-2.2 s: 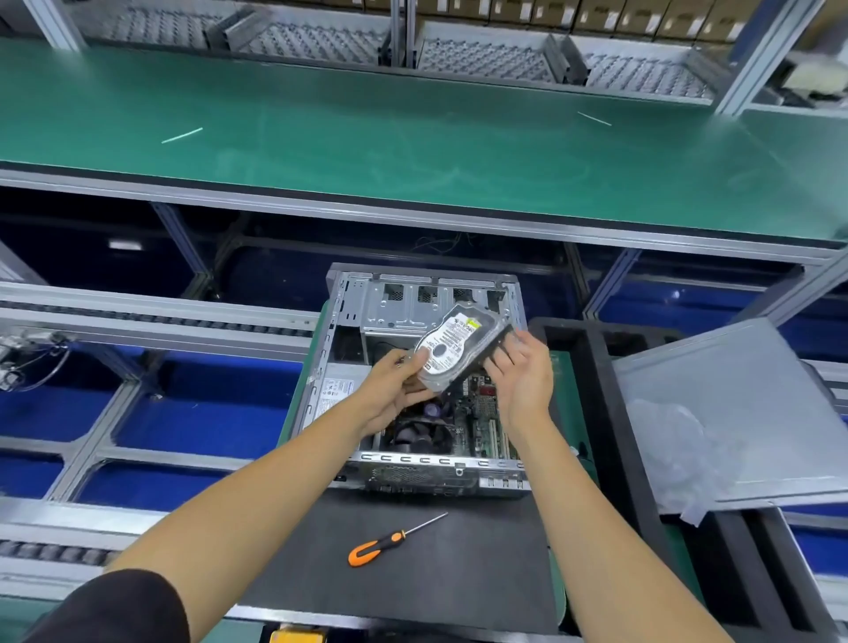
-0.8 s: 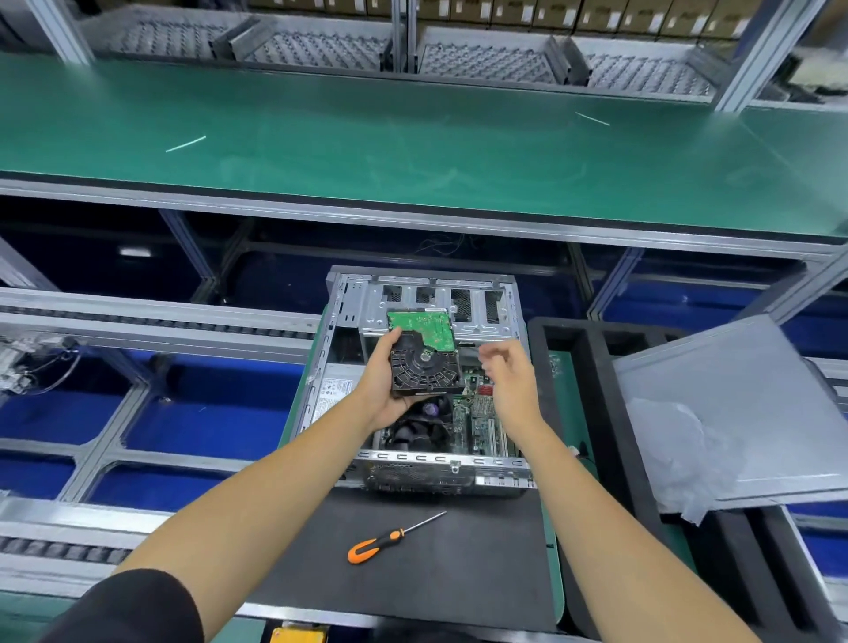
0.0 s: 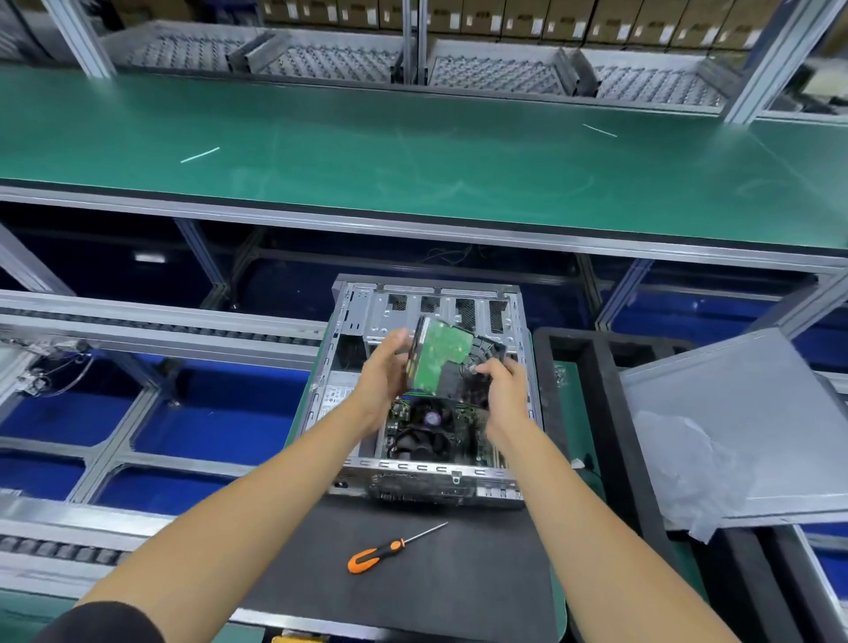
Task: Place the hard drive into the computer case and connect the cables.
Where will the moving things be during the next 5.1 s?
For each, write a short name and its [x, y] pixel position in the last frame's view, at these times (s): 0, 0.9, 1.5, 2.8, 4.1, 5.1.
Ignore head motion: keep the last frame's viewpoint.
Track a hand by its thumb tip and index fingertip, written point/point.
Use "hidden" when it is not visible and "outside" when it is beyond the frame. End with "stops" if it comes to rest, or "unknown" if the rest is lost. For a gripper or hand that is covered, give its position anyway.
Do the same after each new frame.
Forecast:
hard drive: [454, 362] [475, 385] [477, 379] [468, 325] stops
thin cable with white connector: hidden hidden hidden [471, 387] [466, 384] [467, 409]
left hand: [409, 334]/[426, 350] [465, 361]/[448, 371] [475, 351]/[454, 355] [447, 414]/[435, 401] [406, 392]/[422, 374] [461, 432]/[444, 454]
right hand: [474, 370]/[486, 360] [510, 382]/[500, 369] [506, 385]/[494, 378] [491, 387]/[478, 387] [477, 382]/[476, 377] [486, 411]/[467, 396]

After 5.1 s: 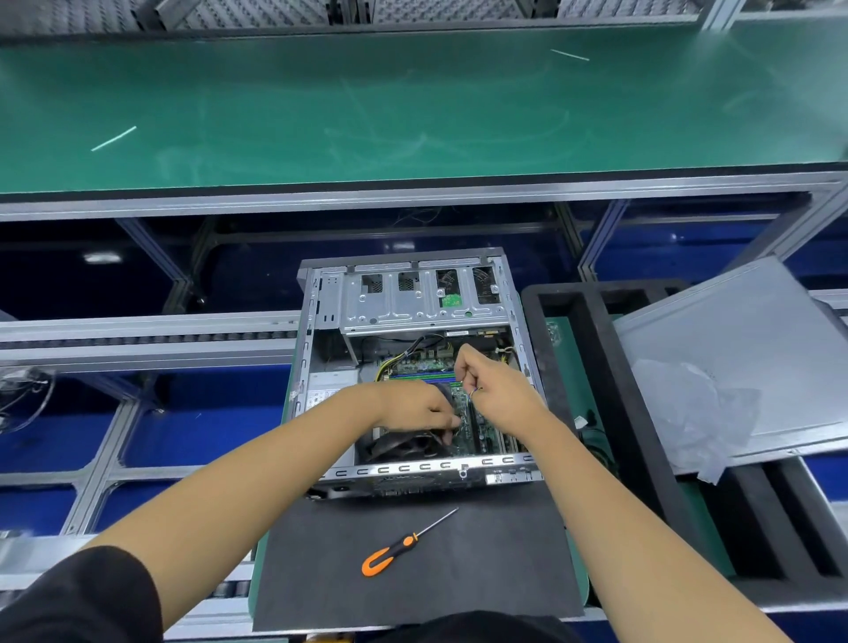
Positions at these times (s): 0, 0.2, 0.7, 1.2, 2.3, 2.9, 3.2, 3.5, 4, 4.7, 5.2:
thin cable with white connector: [464, 395] [465, 397] [459, 405] [463, 407] [468, 430] [476, 440] [478, 442] [479, 443] [482, 445] hidden hidden
left hand: [461, 421]/[445, 446] [458, 429]/[451, 453] [468, 451]/[437, 457] [470, 420]/[473, 416] [465, 436]/[464, 435] [466, 441]/[464, 433] [454, 436]/[456, 430] [469, 437]/[478, 434] [481, 442]/[477, 438] [465, 453]/[453, 434] [470, 457]/[457, 444]
right hand: [484, 394]/[462, 381] [483, 392]/[462, 381] [470, 387]/[454, 388] [466, 396]/[451, 385] [460, 361]/[453, 364] [460, 350]/[458, 355] stops

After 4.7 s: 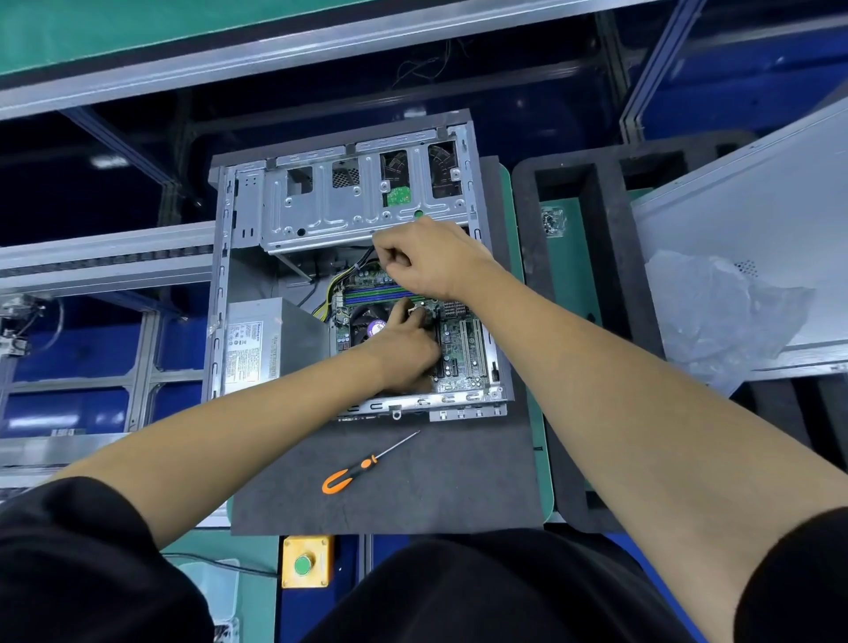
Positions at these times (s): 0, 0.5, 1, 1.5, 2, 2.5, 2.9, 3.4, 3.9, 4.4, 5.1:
left hand: [424, 377]/[414, 355] [429, 381]/[419, 365] [422, 367]/[422, 358] [426, 371]/[425, 367] [433, 356]/[430, 345] [367, 390]/[359, 396] [378, 392]/[368, 396] [369, 393]/[373, 392] [381, 374]/[388, 365] [432, 383]/[423, 365] [561, 438]/[572, 421]
right hand: [402, 261]/[398, 268] [401, 261]/[397, 269] [401, 261]/[398, 268] [401, 262]/[397, 269] [401, 263]/[397, 271] [407, 264]/[403, 273] [406, 264]/[402, 270] [407, 279]/[392, 291] [380, 329]/[374, 335] [495, 360]/[479, 351] [631, 432]/[618, 421]

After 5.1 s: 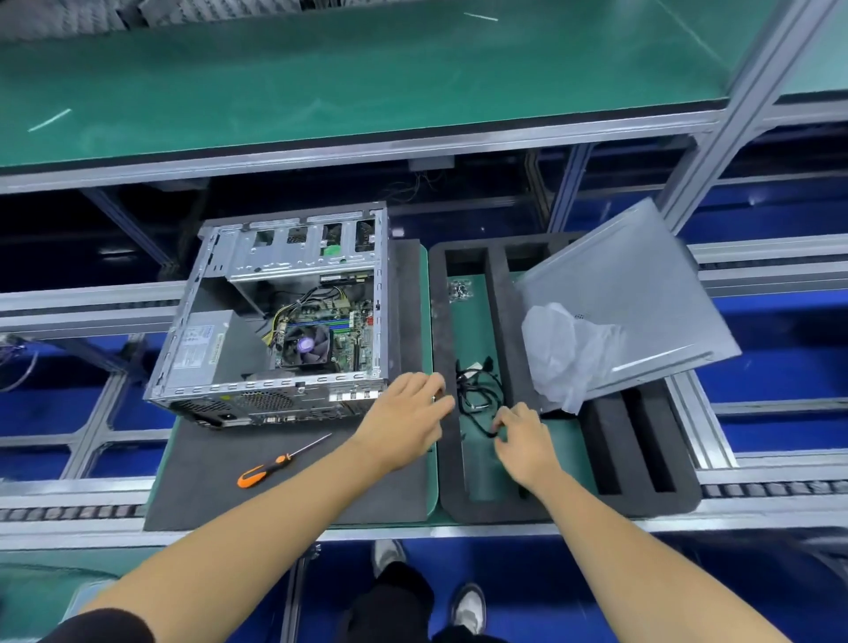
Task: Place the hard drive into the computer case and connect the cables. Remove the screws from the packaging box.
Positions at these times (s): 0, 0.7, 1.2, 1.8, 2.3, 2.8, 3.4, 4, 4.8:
small clear plastic screw box: [461, 289] [466, 283] [472, 295] [479, 311] [476, 404] [422, 461] [382, 451] [371, 451] [363, 451]
left hand: [431, 422]/[438, 407] [451, 291]/[454, 276] [459, 294]/[479, 267] [475, 317]/[482, 284] [463, 413]/[468, 380] [433, 468]/[402, 433] [401, 465]/[365, 420] [383, 470]/[358, 438] [373, 472]/[349, 440]
right hand: [502, 437]/[494, 428] [502, 366]/[495, 356] [502, 373]/[497, 360] [501, 370]/[496, 358] [471, 419]/[473, 400] [439, 483]/[450, 446] [425, 443]/[430, 439] [426, 446]/[426, 439] [392, 494]/[381, 465]

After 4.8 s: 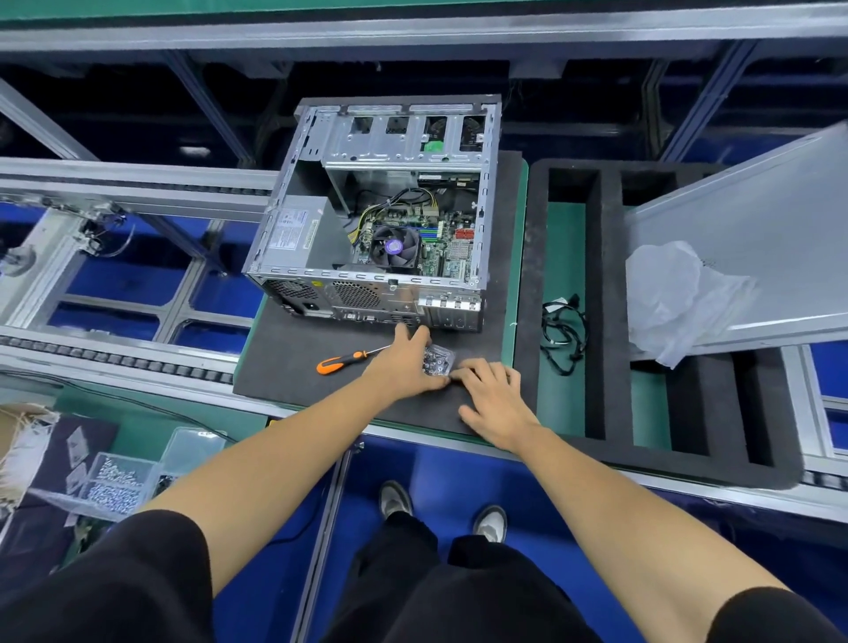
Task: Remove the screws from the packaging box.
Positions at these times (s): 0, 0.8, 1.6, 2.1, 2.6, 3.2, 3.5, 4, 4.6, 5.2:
left hand: [447, 383]/[425, 348] [430, 354]/[433, 327] [381, 353]/[383, 337] [419, 371]/[419, 357] [429, 360]/[427, 360] [418, 345]/[413, 346] [427, 357]/[420, 346] [434, 369]/[428, 357] [437, 358]/[429, 355] [468, 356]/[478, 346]
right hand: [464, 406]/[454, 378] [461, 419]/[449, 375] [462, 423]/[451, 375] [460, 424]/[451, 374] [459, 424]/[452, 373] [458, 424]/[451, 374] [459, 424]/[451, 376] [459, 423]/[466, 379] [461, 424]/[466, 385] [460, 421]/[472, 389]

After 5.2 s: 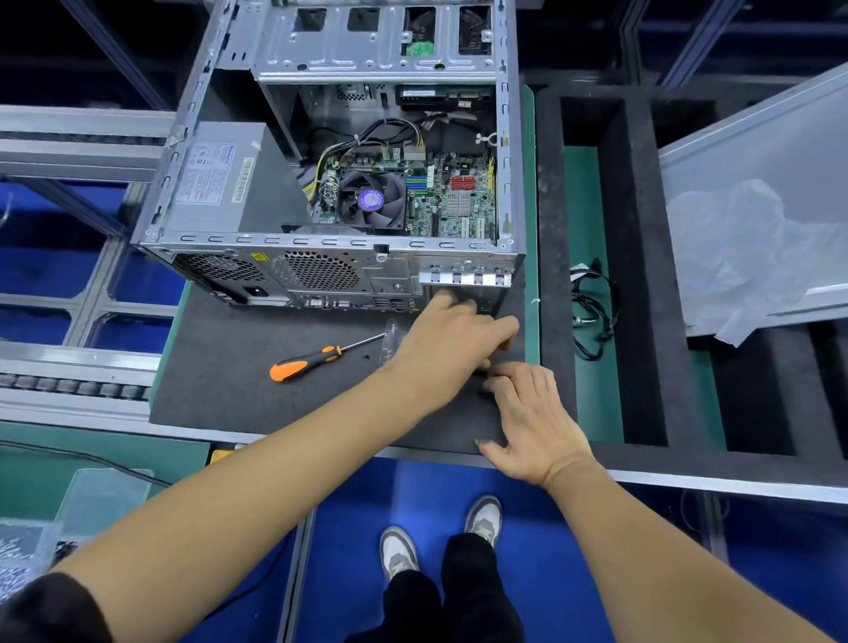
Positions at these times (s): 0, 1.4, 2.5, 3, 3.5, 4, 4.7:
left hand: [485, 349]/[498, 335] [429, 347]/[425, 337] [411, 354]/[416, 351] [429, 343]/[420, 339] [474, 341]/[466, 335] [438, 346]/[447, 341] [439, 359]/[434, 347]
right hand: [478, 438]/[490, 391] [483, 442]/[450, 369] stops

